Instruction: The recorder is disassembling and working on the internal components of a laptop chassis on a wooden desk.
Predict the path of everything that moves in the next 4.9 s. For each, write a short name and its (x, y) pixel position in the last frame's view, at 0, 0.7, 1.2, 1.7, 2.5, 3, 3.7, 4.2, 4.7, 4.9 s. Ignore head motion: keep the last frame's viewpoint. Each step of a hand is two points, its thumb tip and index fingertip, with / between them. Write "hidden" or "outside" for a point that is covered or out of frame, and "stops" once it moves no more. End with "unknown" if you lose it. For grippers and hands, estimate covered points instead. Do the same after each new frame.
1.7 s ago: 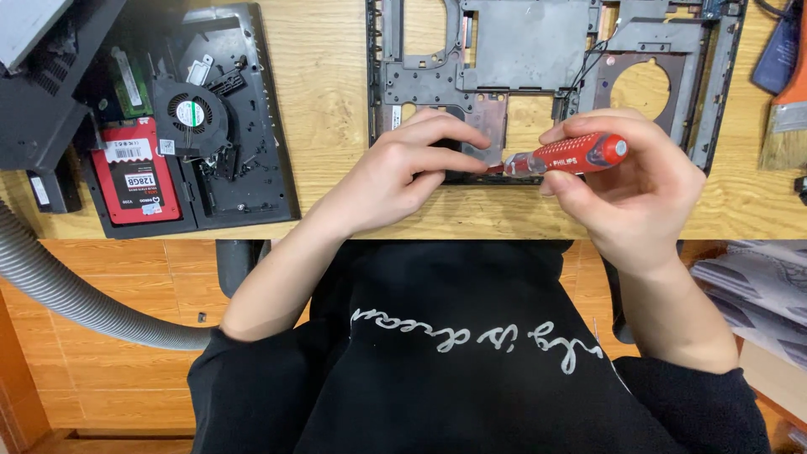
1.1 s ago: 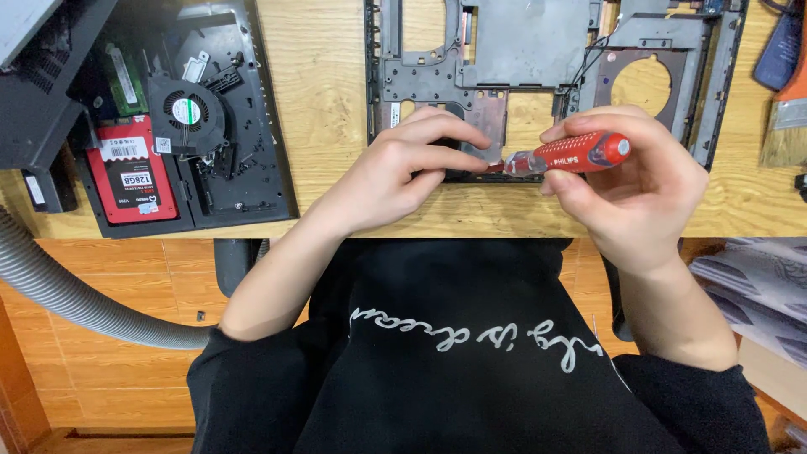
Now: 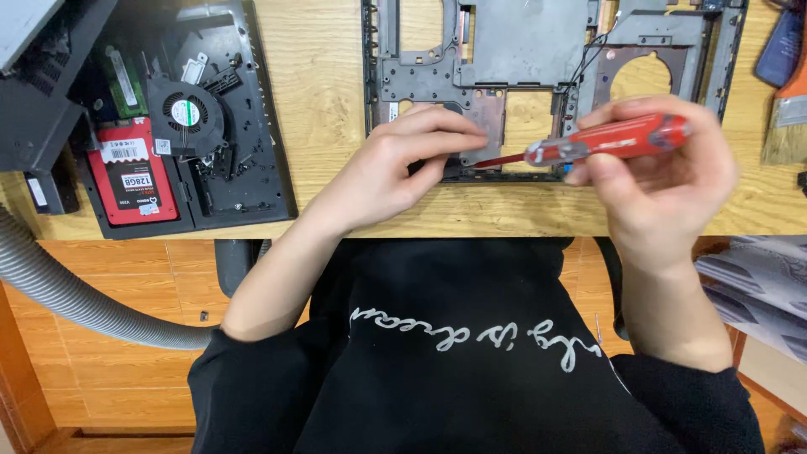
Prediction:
red Philips screwdriver: (593, 144) (626, 132) (613, 141) (598, 146) (590, 159) (579, 159) (564, 165) (559, 166) stops
left hand: (438, 159)/(480, 143) (462, 166)/(455, 157) (461, 171)/(455, 162) (461, 163)/(454, 157) (466, 168)/(469, 145) (444, 178)/(478, 161) stops
right hand: (592, 147)/(618, 111) (634, 135)/(668, 104) (620, 149)/(654, 114) (594, 153)/(633, 116) (579, 169)/(636, 125) (567, 169)/(621, 134) (542, 171)/(595, 129) (540, 173)/(587, 134) stops

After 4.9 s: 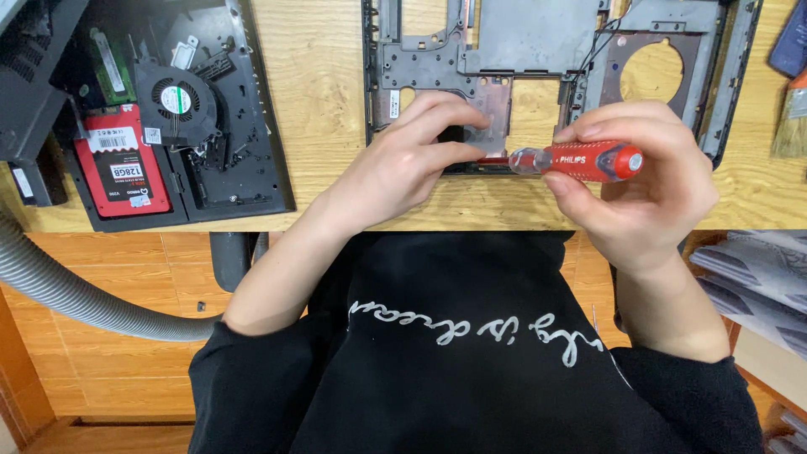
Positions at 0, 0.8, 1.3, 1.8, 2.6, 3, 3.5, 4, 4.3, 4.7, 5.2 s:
red Philips screwdriver: (565, 160) (551, 166) (534, 169) (517, 158) (518, 168) (524, 152) (486, 139) (494, 146) (494, 143) (498, 141) (511, 141)
left hand: (447, 166)/(478, 153) (446, 167)/(476, 154) (453, 155)/(483, 139) (471, 169)/(477, 153) (486, 175)/(513, 138) (488, 168)/(501, 133) (467, 168)/(462, 102) (472, 168)/(475, 123) (479, 165)/(470, 126) (471, 160)/(464, 110) (484, 167)/(484, 127)
right hand: (546, 167)/(594, 126) (529, 169)/(565, 133) (509, 176)/(549, 138) (493, 183)/(514, 103) (517, 197)/(518, 143) (478, 177)/(546, 90) (467, 198)/(483, 105) (506, 187)/(527, 89) (485, 188)/(505, 106) (475, 176)/(499, 120) (472, 171)/(506, 94)

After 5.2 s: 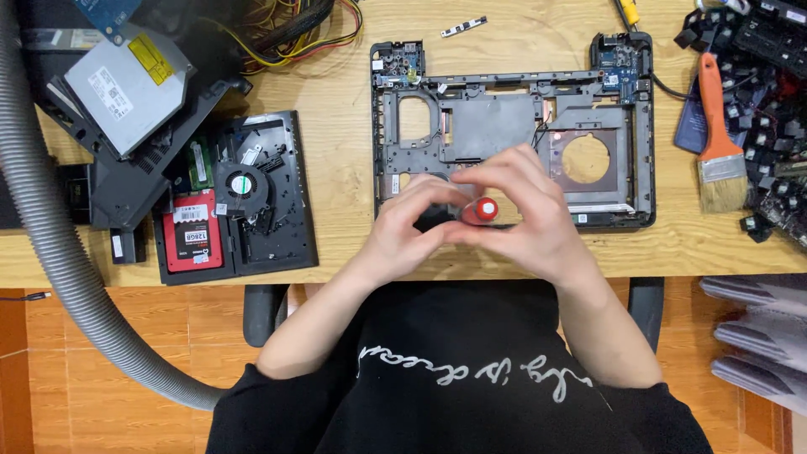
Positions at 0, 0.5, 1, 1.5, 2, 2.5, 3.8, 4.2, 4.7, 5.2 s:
red Philips screwdriver: (479, 211) (476, 214) (466, 215) (459, 189) (494, 182) (486, 194) (495, 201) (533, 191) (592, 199) (627, 204)
left hand: (464, 231)/(461, 203) (456, 230)/(459, 204) (433, 235)/(431, 210) (448, 225)/(439, 204) (460, 220)/(456, 188) (466, 215)/(468, 203) (464, 209)/(474, 200) (348, 175)/(359, 152) (244, 205)/(239, 189) (275, 211)/(270, 205)
right hand: (452, 231)/(468, 178) (451, 239)/(456, 177) (445, 238)/(461, 202) (465, 215)/(460, 172) (456, 210)/(490, 180) (485, 220)/(473, 168) (475, 216)/(506, 188) (524, 197)/(544, 165) unknown

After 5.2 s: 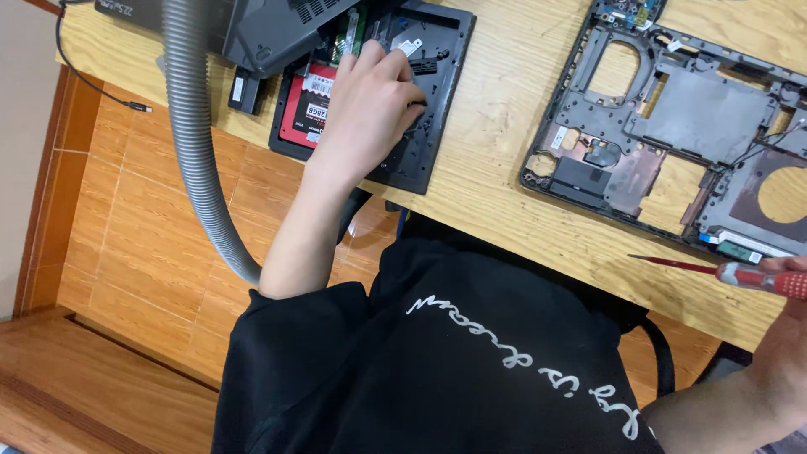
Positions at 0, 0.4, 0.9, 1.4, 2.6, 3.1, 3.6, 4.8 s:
red Philips screwdriver: (754, 277) (748, 278) (740, 284) (738, 287) (746, 313) (737, 310) (727, 311) (674, 227)
left hand: (419, 110)/(419, 101) (404, 51)/(407, 39) (414, 49)/(405, 48) (418, 116)/(416, 106) (565, 253)/(574, 240) (560, 250)/(575, 242) (562, 255)/(575, 246) (531, 203)/(571, 190)
right hand: outside/(776, 288) (806, 299)/(771, 286) (800, 303)/(766, 295) (791, 310)/(764, 296) outside (799, 345)/(791, 309) (797, 350)/(791, 314) (705, 241)/(729, 227)

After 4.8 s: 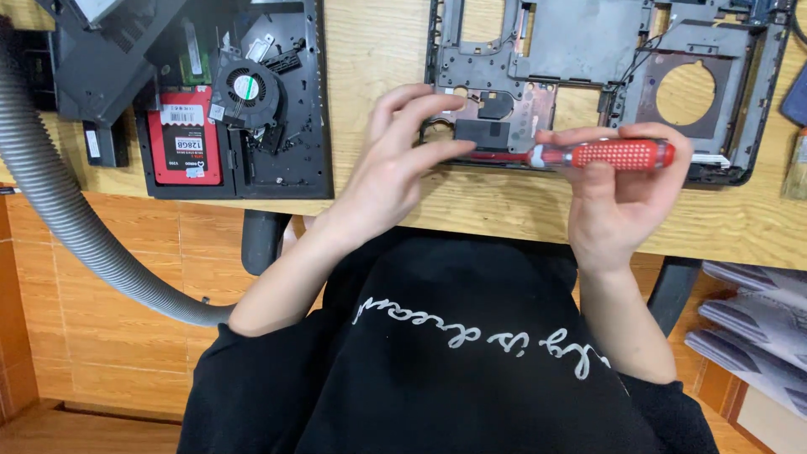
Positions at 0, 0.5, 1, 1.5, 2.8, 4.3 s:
red Philips screwdriver: (574, 155) (546, 140) (528, 137) (505, 143) (473, 143) (487, 151)
left hand: (437, 172)/(467, 147) (430, 165)/(459, 145) (429, 167)/(457, 148) (427, 167)/(454, 146) (459, 165)/(461, 147) (482, 177)/(465, 135)
right hand: (602, 163)/(629, 137) (540, 141)/(577, 106) (517, 147)/(549, 104) (491, 156)/(521, 109) (472, 187)/(471, 114) (456, 181)/(509, 128)

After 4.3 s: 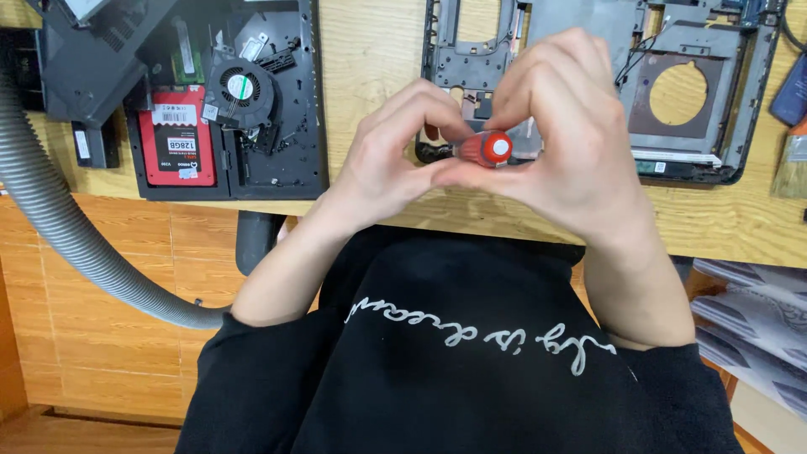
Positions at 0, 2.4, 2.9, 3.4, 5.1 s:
red Philips screwdriver: (480, 149) hidden (688, 181) (657, 201) hidden
left hand: (475, 175)/(457, 132) (275, 156)/(269, 141) stops

